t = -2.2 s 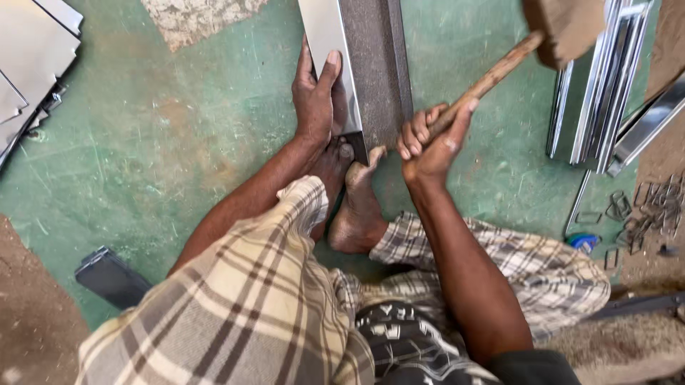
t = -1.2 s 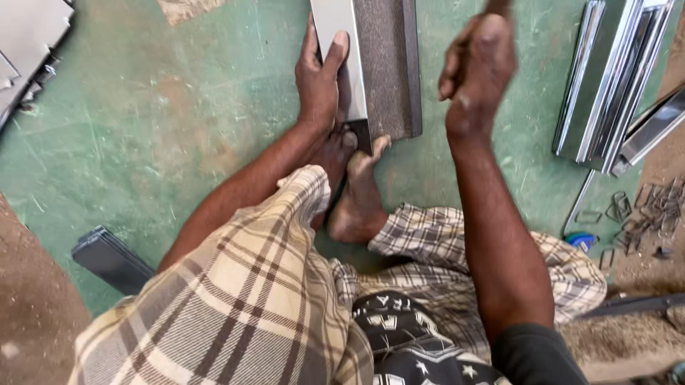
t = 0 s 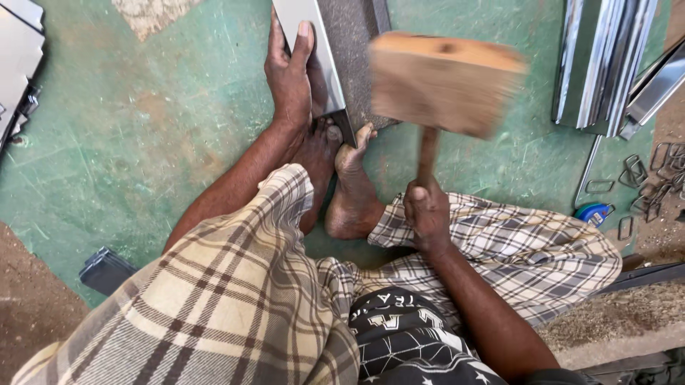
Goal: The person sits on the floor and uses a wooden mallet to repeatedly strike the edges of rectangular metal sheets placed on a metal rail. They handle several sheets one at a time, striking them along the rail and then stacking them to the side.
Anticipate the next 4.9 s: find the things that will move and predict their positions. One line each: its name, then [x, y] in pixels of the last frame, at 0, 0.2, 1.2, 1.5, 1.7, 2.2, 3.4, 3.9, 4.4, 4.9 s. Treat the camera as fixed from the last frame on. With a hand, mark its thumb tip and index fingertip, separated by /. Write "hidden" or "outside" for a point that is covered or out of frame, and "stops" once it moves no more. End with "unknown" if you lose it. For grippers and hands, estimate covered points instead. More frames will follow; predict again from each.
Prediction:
wooden mallet: [439, 112] [444, 74] [451, 72] stops
shiny rectangular metal sheet: [309, 37] [308, 37] [538, 49] [537, 44] [537, 44] [539, 58] stops
shiny rectangular metal sheet: [112, 276] [112, 276] [112, 276] hidden hidden hidden [146, 308] [150, 314] outside [272, 115]
left hand: [304, 31]/[283, 4] [306, 31]/[287, 4] [370, 108]/[379, 86] [348, 108]/[356, 85] [321, 100]/[326, 76] [225, 171]/[212, 147] [170, 268]/[141, 284] [161, 268]/[137, 266] [171, 161]/[153, 126] [292, 101]/[314, 65]
right hand: [417, 188]/[408, 200] [436, 151]/[421, 173] [519, 98]/[562, 62] [504, 98]/[536, 66] [503, 102]/[523, 68] [482, 90]/[507, 61] [378, 166]/[390, 148] [375, 164]/[388, 150] [362, 215]/[377, 202] [384, 94]/[390, 79]

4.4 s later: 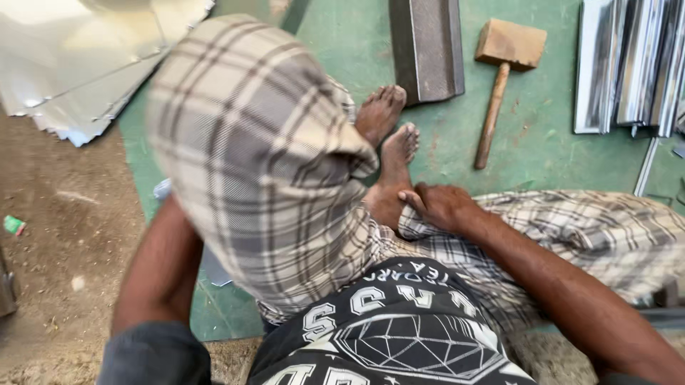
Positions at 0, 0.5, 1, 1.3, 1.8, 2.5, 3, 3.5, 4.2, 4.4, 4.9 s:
wooden mallet: [505, 66] [505, 66] [505, 66] [505, 66] [509, 78] [455, 64] [507, 48] [564, 59] [478, 63] [504, 52] [504, 60]
shiny rectangular metal sheet: [164, 190] [377, 15] outside outside [353, 15] [352, 14] [354, 16] [360, 12] [357, 15] [355, 15] outside
left hand: [266, 94]/[264, 63] [365, 80]/[390, 51] [399, 53]/[390, 35] [393, 54]/[392, 41] [392, 56]/[391, 33] [394, 55]/[394, 35] [392, 57]/[393, 36] [391, 55]/[392, 36] [391, 58]/[394, 38] [393, 60]/[393, 39] [416, 58]/[426, 47]
right hand: [405, 194]/[419, 194] [443, 84]/[449, 77] [427, 59]/[427, 50] [418, 63]/[418, 52] [482, 148]/[493, 154] [484, 134]/[474, 156] [504, 124]/[478, 148] [506, 127]/[475, 147] [472, 127]/[469, 151] [490, 120]/[474, 147] [477, 101]/[484, 95]

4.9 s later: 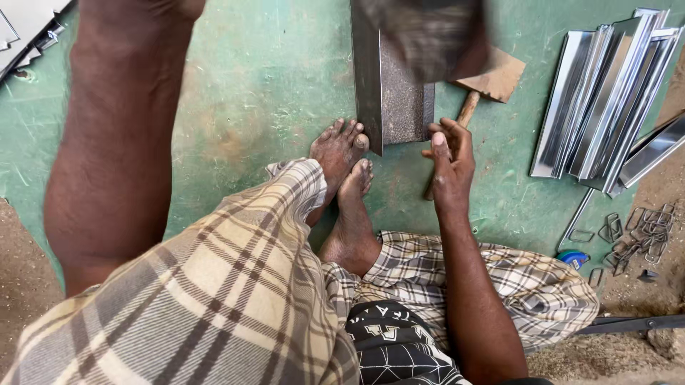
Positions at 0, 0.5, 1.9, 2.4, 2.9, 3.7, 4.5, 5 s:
wooden mallet: [475, 94] [475, 94] [484, 89] [518, 84] [510, 100] [462, 88] [435, 88] [443, 86]
shiny rectangular metal sheet: [417, 27] [318, 60] [302, 76] [302, 77] [302, 73] [303, 74] [363, 42] [354, 46]
left hand: [382, 113]/[394, 88] [253, 93]/[250, 78] [365, 73]/[357, 39] [362, 72]/[345, 47] [363, 73]/[366, 34] [347, 79]/[332, 32] [360, 38]/[353, 22] [360, 65]/[348, 41]
right hand: [443, 135]/[449, 121] [412, 77]/[410, 69] [485, 157]/[462, 171] [471, 170]/[452, 183] [467, 168]/[436, 181] [442, 164]/[432, 182] [436, 165]/[415, 187] [436, 172]/[418, 185]

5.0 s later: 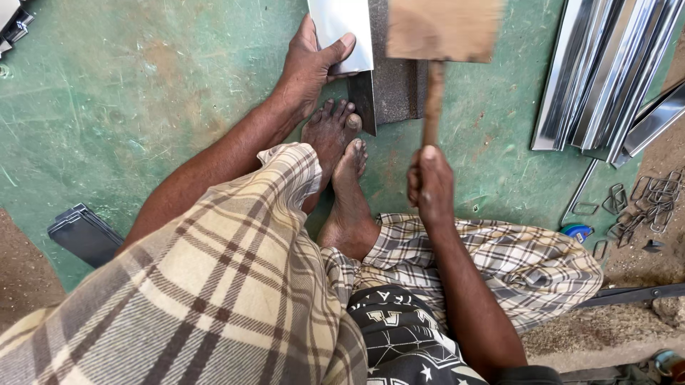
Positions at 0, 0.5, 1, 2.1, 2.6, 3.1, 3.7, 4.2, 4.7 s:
wooden mallet: [437, 59] [417, 76] [501, 83] [453, 45] outside outside [536, 24] [546, 121] [603, 70]
shiny rectangular metal sheet: [342, 21] [342, 18] [341, 15] [347, 26] [348, 16] [347, 13] [345, 15] [343, 33] [340, 40]
left hand: [349, 41]/[336, 17] [350, 38]/[338, 11] [350, 37]/[339, 12] [355, 63]/[352, 50] outside outside outside outside outside
right hand: [434, 150]/[416, 165] [425, 160]/[420, 178] [463, 153]/[432, 166] [436, 125]/[434, 148] [429, 61]/[412, 95] [480, 57]/[453, 69] [463, 116]/[440, 128] [464, 183]/[443, 184] [485, 140]/[453, 151]

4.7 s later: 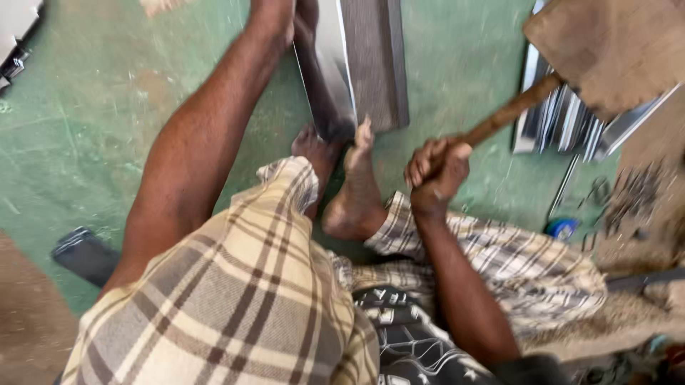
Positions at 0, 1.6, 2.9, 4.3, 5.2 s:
wooden mallet: [573, 75] [445, 62] [519, 111] [529, 4] [430, 97]
left hand: outside outside [347, 129]/[316, 41] [348, 131]/[316, 43] [333, 100]/[287, 45]
right hand: [467, 145]/[438, 157] [468, 138]/[435, 162] [455, 180]/[423, 194] [467, 87]/[429, 106] [426, 168]/[413, 193]

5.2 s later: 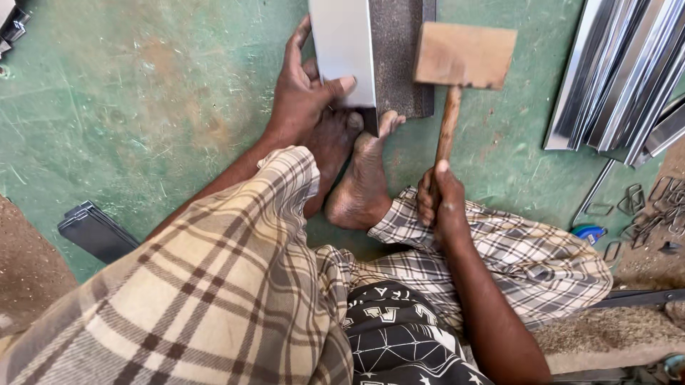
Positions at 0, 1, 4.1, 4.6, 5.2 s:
wooden mallet: [456, 83] [481, 93] [543, 26] outside outside
shiny rectangular metal sheet: [344, 37] [352, 23] [349, 9] [347, 7] [351, 13]
left hand: [350, 82]/[305, 18] [355, 57]/[354, 32] outside outside outside
right hand: [446, 161]/[428, 186] [450, 182]/[437, 192] [465, 143]/[438, 161] [455, 71]/[433, 103] [490, 67]/[457, 91]

